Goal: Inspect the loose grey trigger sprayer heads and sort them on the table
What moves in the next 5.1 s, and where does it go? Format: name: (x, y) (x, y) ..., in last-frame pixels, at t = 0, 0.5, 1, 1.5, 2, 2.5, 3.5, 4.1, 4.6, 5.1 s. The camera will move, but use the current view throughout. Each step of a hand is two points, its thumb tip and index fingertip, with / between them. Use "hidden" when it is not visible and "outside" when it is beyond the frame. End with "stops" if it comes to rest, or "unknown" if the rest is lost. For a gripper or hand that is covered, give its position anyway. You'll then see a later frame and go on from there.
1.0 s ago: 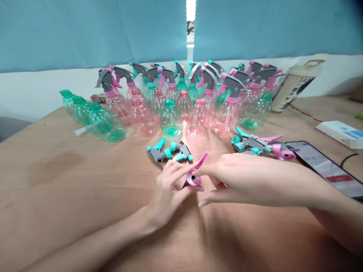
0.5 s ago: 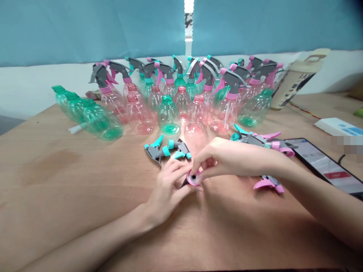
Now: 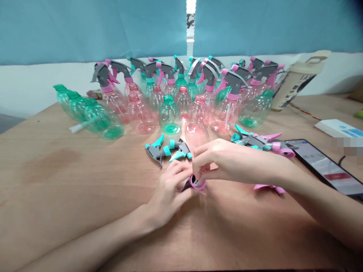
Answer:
grey and pink trigger sprayer head: (196, 182) (195, 183) (199, 186) (195, 176) stops
small white ring gasket: hidden hidden hidden (200, 164) (191, 164) (196, 160) hidden (195, 174) stops
left hand: (203, 188)/(203, 186) (202, 186)/(198, 188) (206, 191)/(204, 198) (202, 184)/(202, 176) (200, 182)/(199, 179) (198, 182)/(200, 172) (200, 184)/(199, 179) (200, 185)/(201, 172) (201, 184)/(202, 175) (200, 183)/(200, 181)
right hand: (200, 177)/(203, 187) (201, 182)/(207, 191) (203, 181)/(208, 194) (205, 155)/(205, 164) (193, 163)/(189, 160) (196, 162)/(185, 156) (187, 175)/(189, 178) (187, 167)/(185, 173) (203, 169)/(199, 170) (202, 176)/(196, 172)

